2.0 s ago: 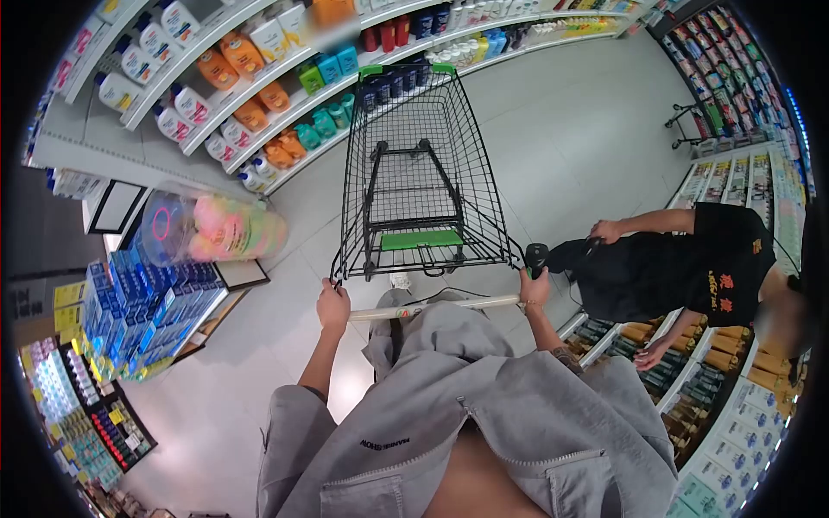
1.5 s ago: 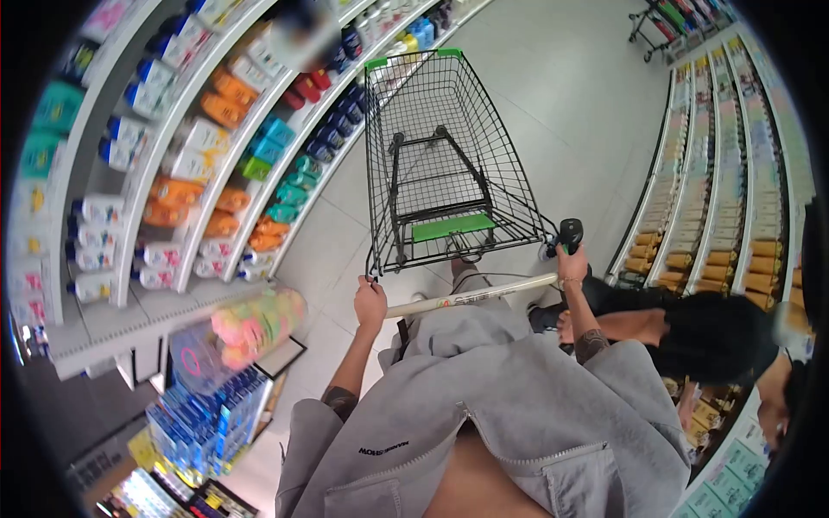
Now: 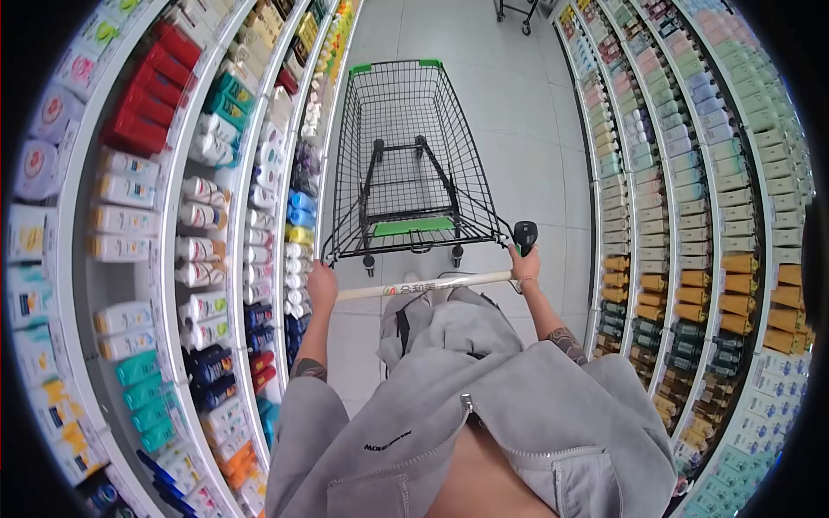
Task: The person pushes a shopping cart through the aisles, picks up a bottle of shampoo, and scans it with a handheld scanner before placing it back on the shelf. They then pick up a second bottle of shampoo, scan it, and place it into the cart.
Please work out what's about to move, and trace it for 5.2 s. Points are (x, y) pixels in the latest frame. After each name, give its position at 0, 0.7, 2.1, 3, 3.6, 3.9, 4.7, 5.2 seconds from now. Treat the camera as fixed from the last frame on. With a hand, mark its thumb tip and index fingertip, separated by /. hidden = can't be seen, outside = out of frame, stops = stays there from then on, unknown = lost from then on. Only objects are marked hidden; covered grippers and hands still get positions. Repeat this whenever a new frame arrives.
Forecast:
empty black wire shopping cart with green trim: (405, 172) (417, 60) outside outside outside outside outside outside
black handheld barcode scanner: (525, 234) (511, 118) outside outside outside outside outside outside
left hand: (325, 264)/(321, 265) (329, 129)/(324, 133) outside outside outside outside outside outside
right hand: (509, 247)/(526, 245) (501, 126)/(514, 130) outside outside outside outside outside outside

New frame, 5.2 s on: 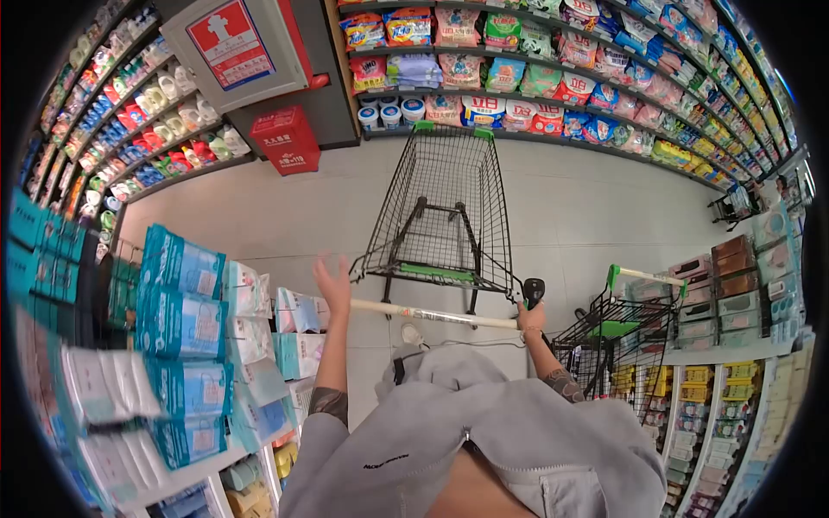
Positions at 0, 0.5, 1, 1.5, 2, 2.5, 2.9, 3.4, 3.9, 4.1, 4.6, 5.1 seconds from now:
empty black wire shopping cart with green trim: (442, 220) (441, 177) (439, 146) (442, 132) (430, 128) (438, 133) (446, 126) (461, 130) (466, 132) (466, 134) (455, 143) (450, 166)
black handheld barcode scanner: (532, 291) (510, 247) (490, 213) (470, 194) (419, 189) (397, 187) (397, 174) (398, 168) (376, 142) (369, 133) (357, 128) (348, 146)
left hand: (343, 258)/(325, 254) (135, 173)/(123, 128) (240, 9)/outside outside outside outside outside outside outside outside outside outside
right hand: (520, 303)/(536, 301) (494, 256)/(510, 259) (471, 217)/(489, 223) (452, 194)/(469, 204) (402, 185)/(412, 198) (384, 178)/(387, 193) (384, 164)/(385, 176) (392, 157)/(388, 169) (380, 131)/(370, 142) (373, 124)/(363, 133) (365, 120)/(353, 128) (357, 137)/(344, 145)

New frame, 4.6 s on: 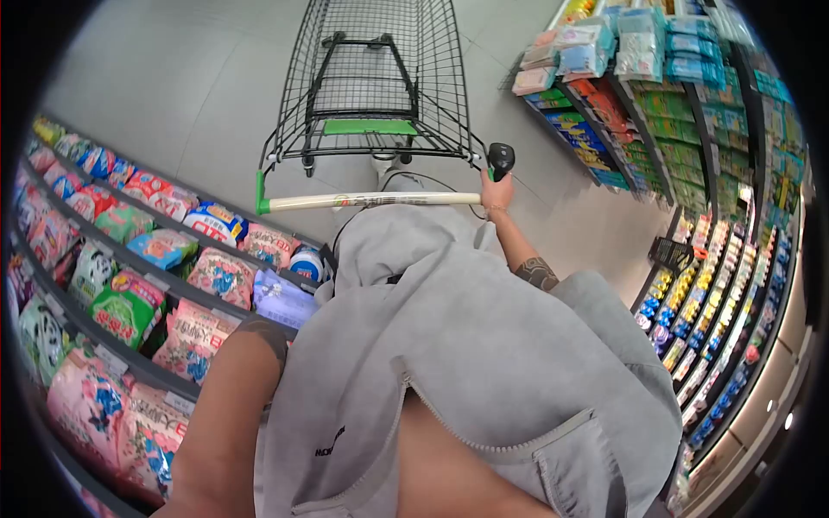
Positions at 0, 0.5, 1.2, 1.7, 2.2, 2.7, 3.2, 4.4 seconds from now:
empty black wire shopping cart with green trim: (372, 80) (415, 44) (478, 6) outside outside outside outside outside
black handheld barcode scanner: (500, 159) (521, 138) (545, 98) (561, 63) (568, 35) (579, 6) outside outside
right hand: (484, 170)/(500, 169) (507, 144)/(520, 148) (535, 101)/(544, 109) (551, 59)/(559, 71) (558, 31)/(567, 43) (571, 2)/(577, 11) outside outside

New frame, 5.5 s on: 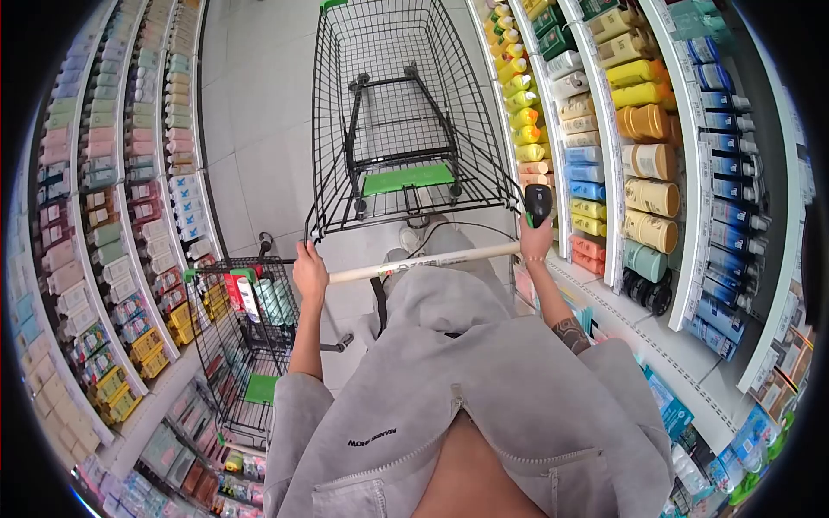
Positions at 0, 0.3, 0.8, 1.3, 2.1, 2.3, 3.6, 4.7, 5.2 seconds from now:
empty black wire shopping cart with green trim: (398, 122) (410, 71) (401, 1) outside outside outside outside hidden hidden
black handheld barcode scanner: (536, 202) (543, 150) (529, 60) outside outside outside outside hidden hidden
left hand: (310, 243)/(306, 248) (311, 185)/(309, 194) (304, 102)/(304, 114) (284, 39)/(283, 51) outside outside outside unknown
right hand: (524, 215)/(539, 218) (530, 162)/(543, 165) (519, 72)/(534, 74) outside/(495, 0) outside outside outside unknown

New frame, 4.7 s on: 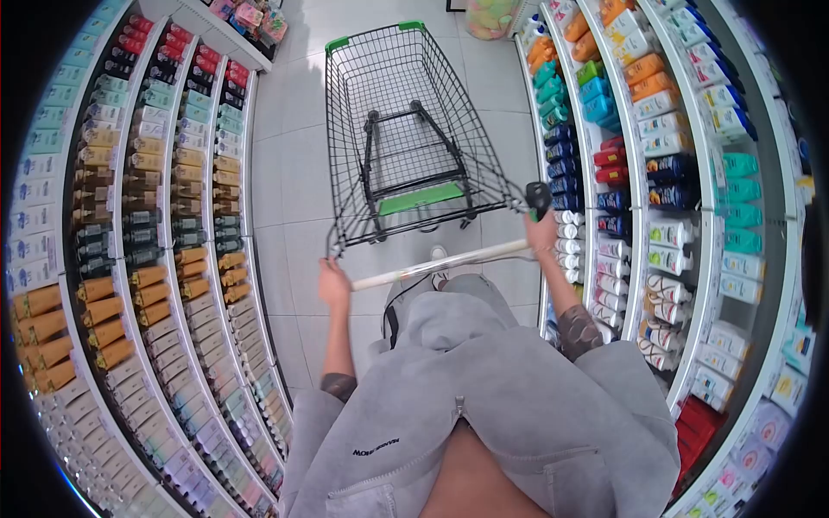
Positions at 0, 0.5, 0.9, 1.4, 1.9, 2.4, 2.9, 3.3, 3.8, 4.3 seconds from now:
empty black wire shopping cart with green trim: (403, 145) (380, 77) (377, 28) outside outside outside outside outside outside outside
black handheld barcode scanner: (538, 197) (484, 142) (511, 55) (486, 14) outside outside outside outside outside outside
left hand: (331, 258)/(328, 264) (280, 164)/(276, 174) (324, 110)/(321, 120) (310, 47)/(308, 56) outside/(307, 9) outside outside outside outside outside
right hand: (527, 213)/(542, 211) (472, 156)/(490, 153) (500, 65)/(520, 62) (478, 21)/(494, 22) outside outside outside outside outside outside

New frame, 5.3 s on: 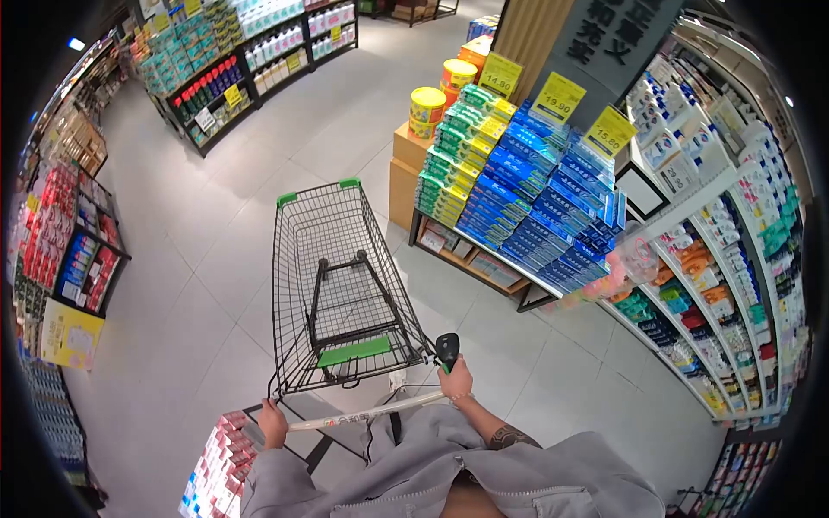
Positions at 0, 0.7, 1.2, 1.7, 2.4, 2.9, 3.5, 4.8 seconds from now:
empty black wire shopping cart with green trim: (339, 295) (337, 341) (315, 333) (318, 323) (393, 335) (457, 369) (522, 402) (635, 364)
black handheld barcode scanner: (447, 348) (444, 392) (433, 399) (421, 405) (458, 442) (490, 469) (514, 496) (590, 446)
left hand: (272, 400)/(270, 405) (269, 430)/(267, 433) (254, 420)/(254, 423) (240, 390)/(240, 394) (282, 374)/(278, 375) (335, 388)/(328, 387) (406, 399)/(397, 395) (594, 377)/(595, 372)
right hand: (442, 368)/(456, 357) (434, 410)/(450, 400) (423, 415)/(438, 408) (408, 422)/(425, 416) (440, 452)/(457, 451) (474, 476)/(486, 478) (500, 499)/(508, 504) (586, 440)/(583, 451)

